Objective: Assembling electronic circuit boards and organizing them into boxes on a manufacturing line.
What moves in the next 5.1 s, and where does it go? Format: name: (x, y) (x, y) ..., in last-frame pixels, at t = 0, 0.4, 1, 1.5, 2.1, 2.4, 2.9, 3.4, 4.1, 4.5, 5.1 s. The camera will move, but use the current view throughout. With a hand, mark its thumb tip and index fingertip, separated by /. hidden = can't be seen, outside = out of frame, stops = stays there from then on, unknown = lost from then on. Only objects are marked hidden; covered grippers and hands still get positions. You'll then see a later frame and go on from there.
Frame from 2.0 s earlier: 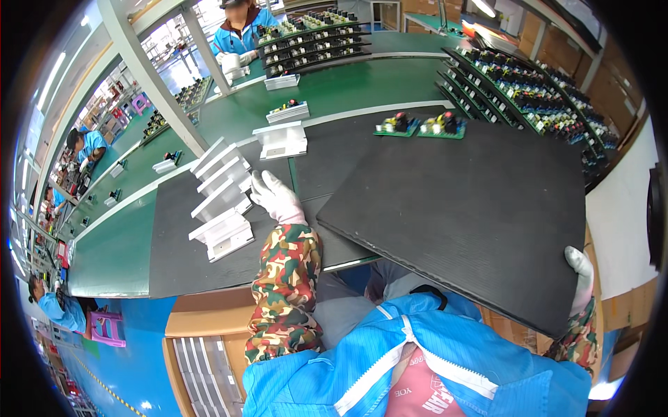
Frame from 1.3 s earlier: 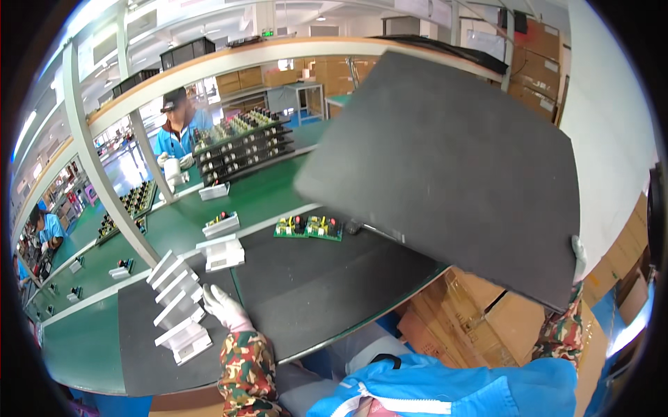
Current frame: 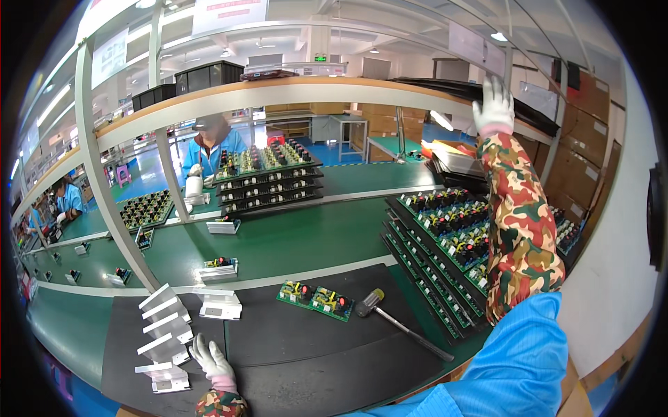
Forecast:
green circuit board: (332, 303) (332, 303) (339, 295) (336, 355) (339, 373) (332, 379) (331, 382) (333, 383) (308, 381) (293, 377) (295, 382)
aluminium channel housing: (165, 376) (165, 376) (165, 376) (190, 382) (290, 378) (293, 379) hidden hidden (289, 380) (278, 378) (289, 384)
left hand: (212, 346)/(199, 337) (215, 345)/(202, 334) (168, 359)/(147, 338) (177, 368)/(177, 360) (298, 385)/(282, 360) (295, 380)/(286, 363) unknown
right hand: (475, 102)/(484, 76) (425, 107)/(435, 80) (344, 293)/(352, 285) (344, 354)/(349, 345) (347, 375)/(354, 369) (342, 382)/(348, 374) (339, 385)/(345, 376) (341, 387)/(347, 379) (319, 396)/(320, 366) (302, 396)/(306, 366) (285, 373)/(296, 345)

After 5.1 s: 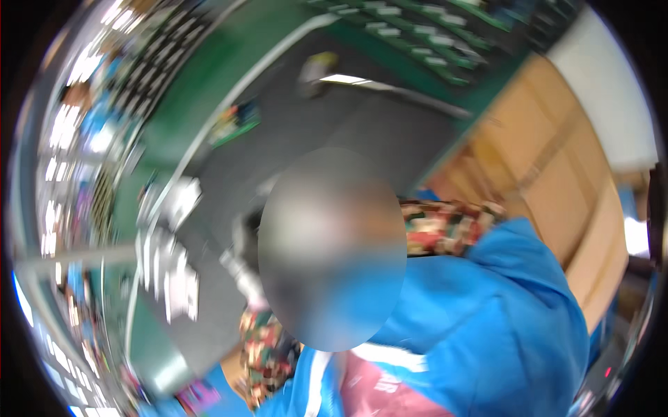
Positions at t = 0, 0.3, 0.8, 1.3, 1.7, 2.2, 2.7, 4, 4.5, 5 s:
green circuit board: (287, 232) (288, 237) (290, 232) (293, 230) (294, 229) (248, 195) (207, 97) hidden hidden hidden
green circuit board: (234, 123) (234, 123) (234, 123) (234, 123) (234, 123) (234, 123) (234, 123) (231, 125) (242, 148) (326, 217)
aluminium channel housing: (253, 262) (225, 287) (217, 290) (225, 290) (217, 298) (146, 295) (176, 122) (115, 160) stops
aluminium channel housing: (182, 201) (182, 201) (182, 201) (182, 201) (182, 201) (182, 201) (182, 201) (281, 217) (290, 234) (285, 239)
left hand: (221, 250)/(246, 222) (228, 256)/(245, 221) (267, 259)/(269, 247) (292, 262)/(278, 249) (305, 257)/(294, 243) (208, 232)/(184, 228) (214, 223)/(191, 220) (281, 234)/(246, 217) (270, 244)/(258, 230) (265, 247)/(255, 233)
right hand: (270, 228)/(262, 186) (302, 204)/(283, 176) (305, 215)/(288, 185) (325, 247)/(323, 216) (328, 243)/(325, 226) (281, 185)/(254, 174) (223, 88)/(210, 85) (227, 136)/(229, 119) (242, 152)/(245, 131) (336, 221)/(342, 205)

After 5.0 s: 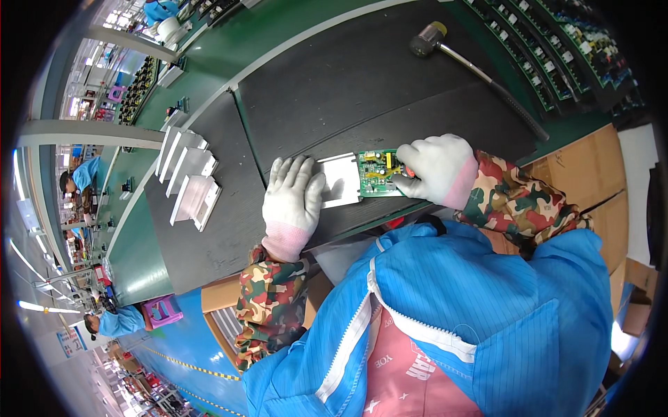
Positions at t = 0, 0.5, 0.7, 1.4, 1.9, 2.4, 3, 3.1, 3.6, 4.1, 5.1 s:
green circuit board: (386, 173) (383, 174) (383, 173) (378, 178) (356, 179) (350, 180) (345, 181) (344, 182) (342, 178) (289, 101) (244, 44)
aluminium channel housing: (329, 181) (327, 183) (328, 183) (331, 186) (320, 188) (348, 184) (346, 185) (346, 186) (342, 183) (290, 107) (245, 53)
right hand: (401, 179)/(413, 165) (398, 183)/(406, 163) (397, 182)/(404, 162) (389, 191)/(398, 172) (377, 208)/(364, 157) (375, 159)/(361, 115) (383, 209)/(390, 173) (380, 213)/(386, 184) (381, 203)/(382, 170) (337, 107)/(314, 86) (378, 111)/(338, 75)

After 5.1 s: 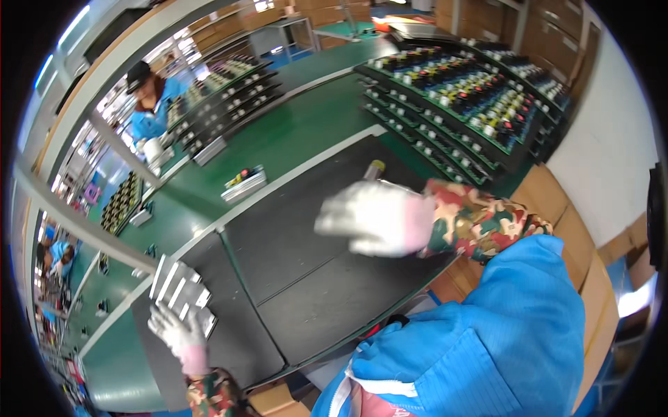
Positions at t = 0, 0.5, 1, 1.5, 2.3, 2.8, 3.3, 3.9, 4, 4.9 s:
green circuit board: hidden (492, 123) (425, 199) (360, 282) (359, 284) (367, 284) (360, 291) (351, 296) (353, 293) (347, 292)
aluminium channel housing: (198, 318) (251, 307) (314, 294) (315, 295) (316, 295) (318, 297) (313, 302) (317, 304) (320, 301) (346, 295)
left hand: (189, 313)/(160, 304) (232, 301)/(230, 292) (317, 297)/(300, 274) unknown
right hand: (357, 244)/(325, 220) (495, 121)/(498, 113) (449, 201)/(451, 182) (374, 284)/(379, 271) (374, 289)/(376, 273) (384, 297)/(373, 263) (382, 304)/(359, 273) (369, 312)/(349, 276) (370, 310)/(352, 272) (359, 278)/(339, 243)

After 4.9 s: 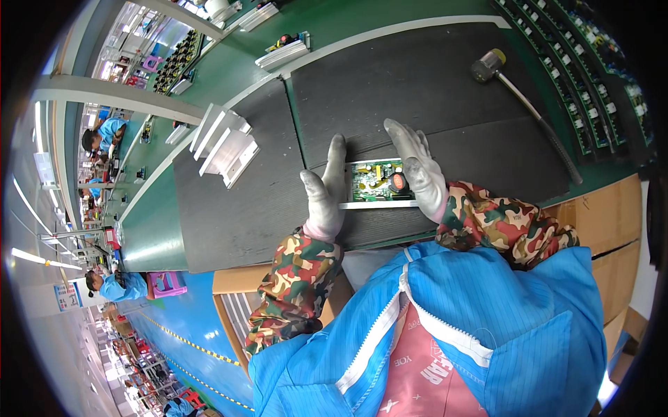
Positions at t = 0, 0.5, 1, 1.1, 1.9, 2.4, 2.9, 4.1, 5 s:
green circuit board: (381, 181) (375, 183) (373, 182) (372, 182) (366, 181) (365, 185) (365, 61) outside outside
aluminium channel housing: (378, 185) (374, 186) (373, 185) (372, 185) (368, 183) (367, 188) (366, 67) outside outside
left hand: (297, 175)/(342, 142) (296, 179)/(316, 152) (335, 192)/(333, 179) (335, 191)/(334, 177) (349, 207)/(342, 190) (366, 210)/(362, 197) (312, 137)/(286, 122) (310, 139)/(297, 126) (218, 166)/(192, 159)
right hand: (397, 171)/(389, 126) (426, 154)/(403, 126) (400, 158)/(392, 135) (398, 159)/(390, 136) (397, 212)/(406, 184) (393, 205)/(391, 177) (397, 71)/(381, 55) (364, 95)/(344, 65) unknown

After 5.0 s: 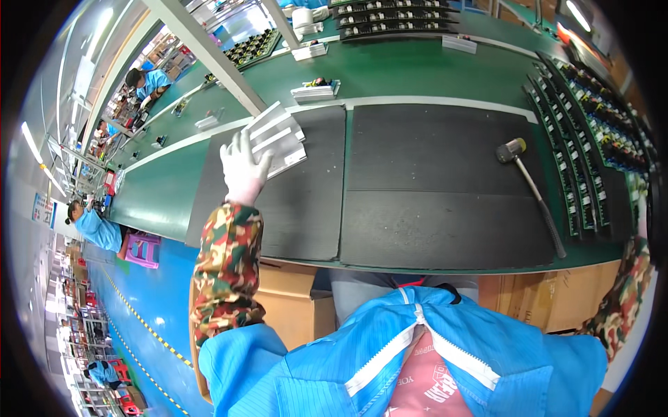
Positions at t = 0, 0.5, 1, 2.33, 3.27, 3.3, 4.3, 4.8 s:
green circuit board: hidden (480, 216) (450, 229) (430, 219) (425, 221) (425, 221) (428, 167) (450, 83)
aluminium channel housing: (281, 154) (378, 205) (403, 213) (399, 211) (424, 223) (424, 223) (426, 172) (449, 88)
left hand: (270, 151)/(247, 132) (370, 183)/(376, 176) (403, 213)/(400, 186) (370, 189)/(368, 161) (386, 220)/(387, 187) (393, 233)/(391, 196) (394, 216)/(384, 162) (275, 143)/(253, 117)

